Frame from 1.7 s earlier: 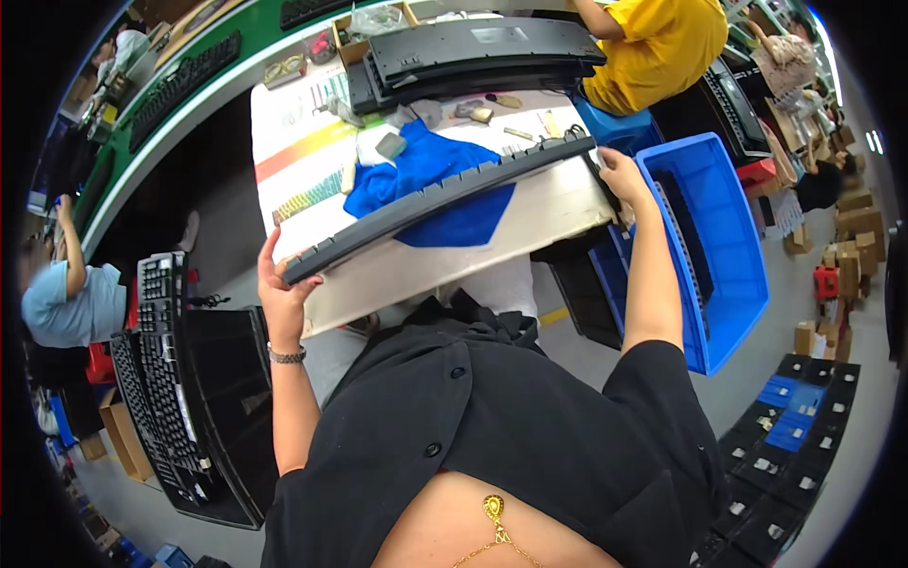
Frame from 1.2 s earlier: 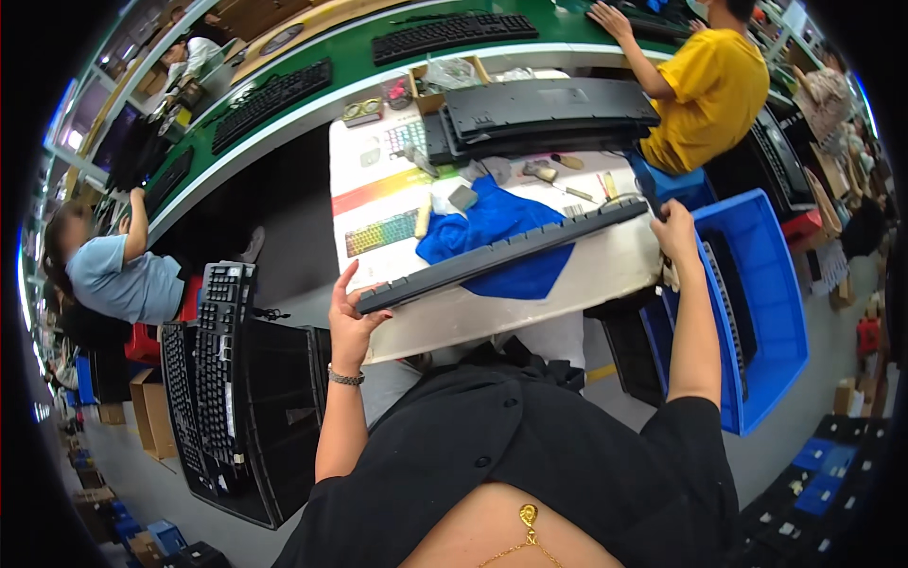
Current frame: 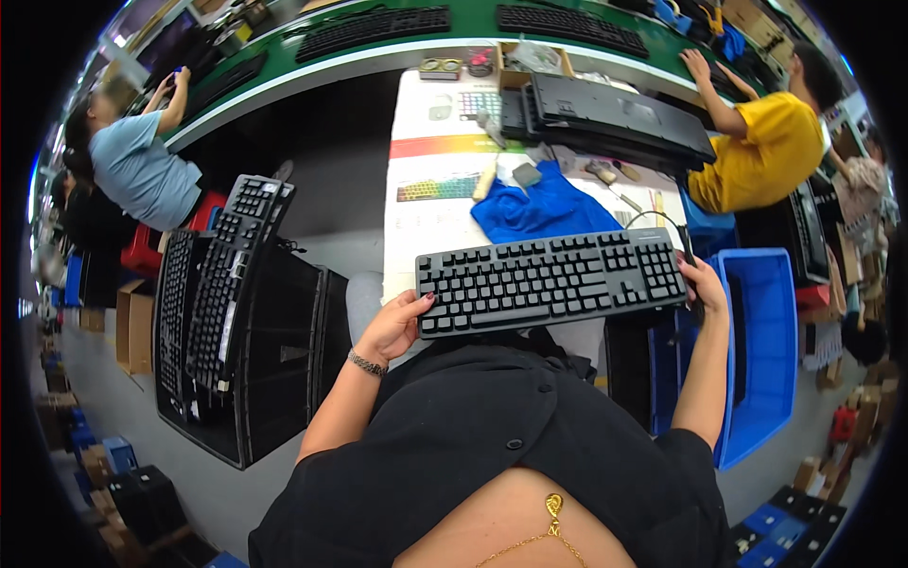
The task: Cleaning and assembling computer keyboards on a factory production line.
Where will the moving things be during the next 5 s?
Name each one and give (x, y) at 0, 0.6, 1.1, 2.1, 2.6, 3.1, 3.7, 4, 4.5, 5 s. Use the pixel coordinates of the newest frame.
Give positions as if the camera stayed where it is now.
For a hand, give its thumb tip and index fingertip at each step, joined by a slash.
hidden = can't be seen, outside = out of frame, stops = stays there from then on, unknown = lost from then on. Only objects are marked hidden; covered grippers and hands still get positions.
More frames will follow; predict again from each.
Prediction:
black keyboard: (550, 281) (399, 188) (405, 176) stops
black keyboard: (624, 114) (624, 114) (624, 114) (626, 121) (627, 118) (667, 125) (610, 256) (583, 274) (580, 266) (587, 264)
left hand: (424, 303)/(432, 287) (341, 290)/(338, 278) (373, 253)/(379, 253) (446, 187)/(440, 176) (552, 109)/(534, 88) (610, 143)/(619, 91) (521, 291)/(539, 256) (504, 295)/(518, 263) (504, 287)/(524, 257) (496, 295)/(518, 262)
right hand: (679, 254)/(674, 261) (437, 42)/(434, 47) (342, 133)/(356, 120) (692, 155)/(693, 154) (709, 151)/(705, 156) (747, 185)/(740, 181) (712, 217)/(717, 227) (593, 238)/(591, 220) (525, 284)/(518, 279) (712, 289)/(713, 295)

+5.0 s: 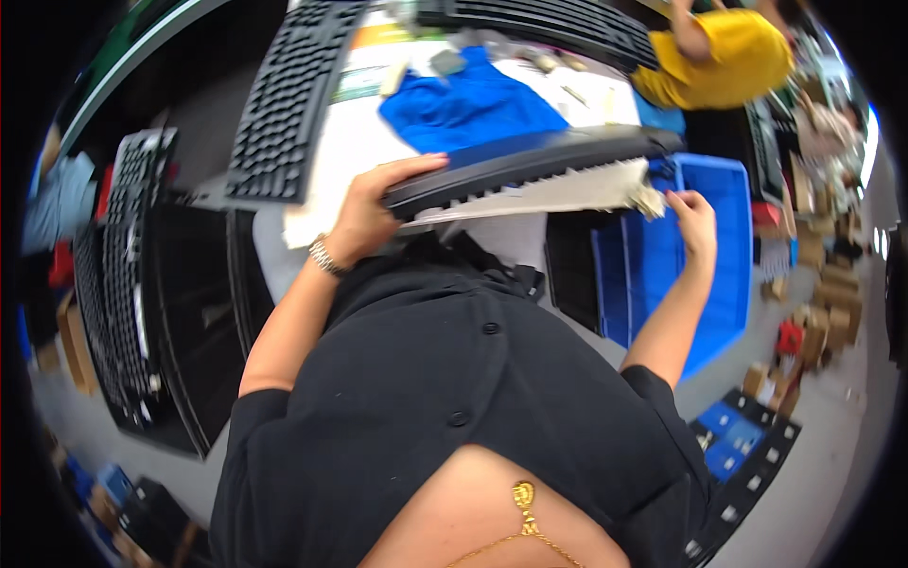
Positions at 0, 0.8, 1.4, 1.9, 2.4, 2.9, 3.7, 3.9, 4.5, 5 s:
black keyboard: (536, 166) (522, 163) (516, 166) (536, 159) (529, 163) (515, 165) (543, 151) (545, 145) stops
gray square sanding pad: (447, 62) (447, 62) (447, 62) (447, 62) (447, 62) (450, 58) (416, 182) (428, 169) (424, 168) (419, 167)
small gray polishing roll: (536, 58) (536, 58) (532, 55) (568, 79) (555, 88) stops
left hand: (418, 207)/(443, 165) (420, 206)/(439, 168) (419, 205)/(447, 168) (429, 202)/(448, 166) (429, 202)/(448, 165) (428, 193)/(453, 162) (433, 189)/(446, 150) stops
right hand: (670, 197)/(671, 203) (640, 86)/(649, 89) (549, 69)/(551, 56) (575, 81)/(579, 79) (545, 55)/(550, 57) (454, 55)/(462, 41) (444, 194)/(426, 153) (441, 189)/(425, 150) (446, 181)/(431, 143) (435, 183)/(416, 145)

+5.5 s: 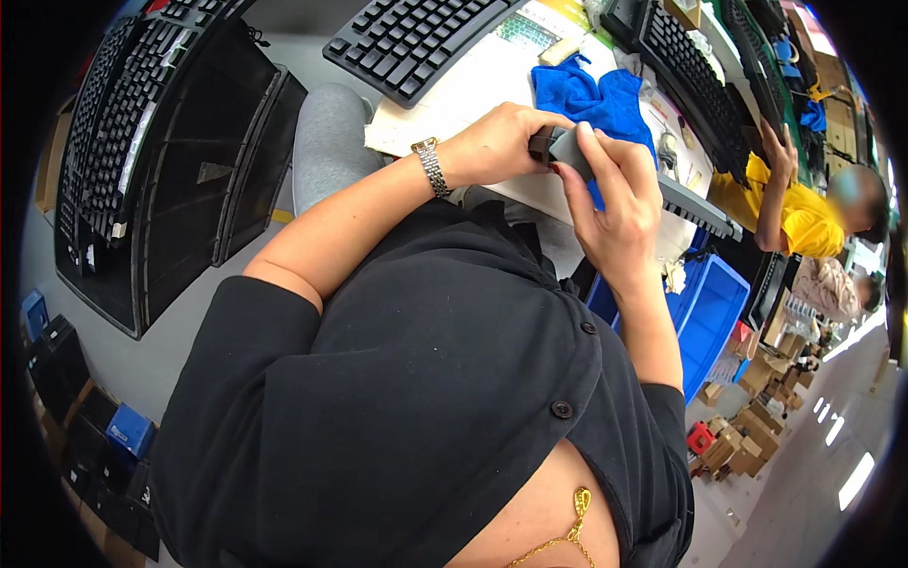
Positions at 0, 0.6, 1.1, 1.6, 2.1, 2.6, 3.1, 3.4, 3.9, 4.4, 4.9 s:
black keyboard: (667, 196) (659, 189) (670, 197) (662, 188) (645, 187) (648, 188) (642, 180) (659, 187) (651, 181) (672, 188) (634, 174)
gray square sanding pad: (572, 151) (559, 147) (587, 164) (568, 148) (630, 69) (609, 63) stops
small gray polishing roll: (668, 145) (668, 145) (668, 145) (668, 145) (672, 141) (675, 138) (675, 192) (592, 160) (556, 148) (602, 159) (653, 190)
right hand: (571, 172)/(585, 135) (570, 169)/(579, 129) (571, 177)/(584, 138) (580, 173)/(591, 135) (625, 80)/(641, 63) (649, 126)/(659, 125) (657, 197)/(668, 176) (580, 168)/(590, 144) (570, 164)/(577, 137) (587, 168)/(598, 146) (640, 176)/(650, 167)

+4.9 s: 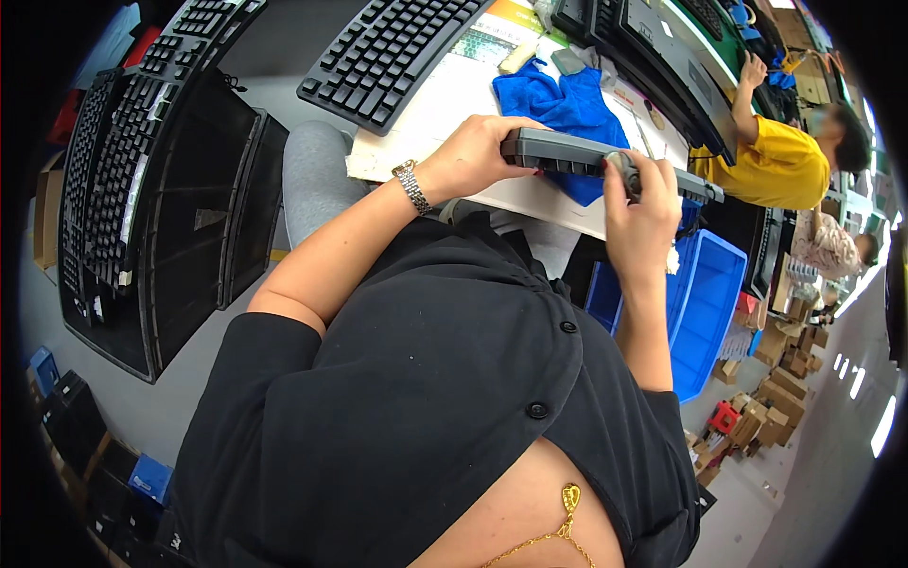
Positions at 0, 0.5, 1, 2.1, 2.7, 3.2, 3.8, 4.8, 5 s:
black keyboard: (607, 160) (618, 166) (625, 169) (612, 192) (629, 193) (626, 189) (616, 186) (608, 170) (605, 189)
small gray polishing roll: (623, 170) (656, 175) (605, 146) (630, 93) stops
left hand: (519, 165)/(544, 140) (519, 169)/(536, 141) (516, 167)/(531, 138) (508, 183)/(546, 169) (507, 186)/(542, 162) (499, 191)/(531, 159) (516, 184)/(556, 153) (515, 148)/(524, 121) (538, 127)/(543, 125)
right hand: (610, 160)/(618, 149) (652, 172)/(665, 165) (606, 154)/(618, 141) (706, 166)/(704, 156) (534, 198)/(550, 149) (503, 179)/(519, 120) (724, 211)/(723, 205) (749, 181)/(713, 172) (740, 176)/(700, 186)

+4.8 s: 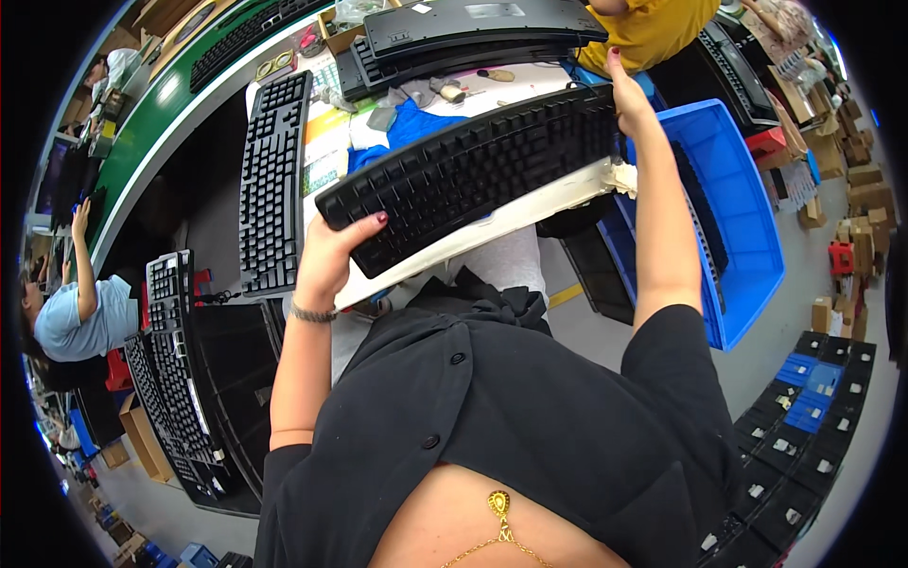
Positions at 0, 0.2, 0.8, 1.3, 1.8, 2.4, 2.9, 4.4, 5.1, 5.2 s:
black keyboard: (475, 170) (489, 187) (488, 183) (491, 183) (485, 165) (475, 148) (450, 132) (560, 112) (504, 75) (443, 48)
left hand: (377, 231)/(373, 204) (370, 206)/(383, 196) (368, 209)/(379, 207) (368, 216)/(378, 216) (359, 207)/(387, 211) (315, 233)/(334, 234) (341, 182)/(339, 171) (426, 217)/(430, 200) (283, 163)/(343, 130) (230, 174)/(269, 134)
right hand: (617, 40)/(595, 65) (608, 44)/(598, 89) (623, 59)/(611, 69) (669, 84)/(634, 77) (646, 72)/(604, 68) (627, 54)/(588, 60) (614, 41)/(580, 49) (746, 77)/(748, 62) unknown

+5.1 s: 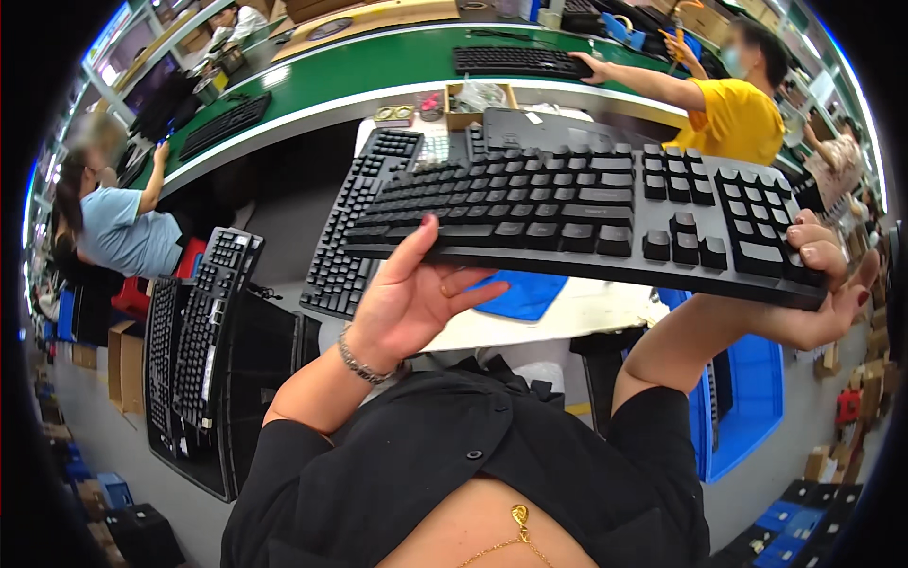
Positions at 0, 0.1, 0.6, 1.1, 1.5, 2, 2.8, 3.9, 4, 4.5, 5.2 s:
black keyboard: (589, 216) (555, 185) outside (389, 41) (414, 50) (438, 42) stops
black keyboard with white label: (522, 62) (522, 62) (522, 62) (522, 62) (522, 62) (522, 62) (609, 50) (594, 298) (552, 329) (518, 310) (490, 302)
left hand: (411, 223)/(464, 220) (362, 208)/(404, 193) outside (342, 63)/(350, 68) (369, 74)/(378, 83) (393, 65)/(401, 82) (526, 88)/(532, 93) (328, 198)/(373, 172) (351, 235)/(381, 210) (414, 271)/(424, 258) (424, 266)/(421, 251)
right hand: (843, 298)/(829, 242) (837, 250)/(814, 180) (593, 55)/(592, 26) (649, 181)/(648, 167) (666, 180)/(666, 175) (691, 185)/(696, 187) (650, 115)/(634, 119) (634, 248)/(623, 231) (649, 245)/(643, 233) (661, 259)/(662, 252) (594, 221)/(584, 202)

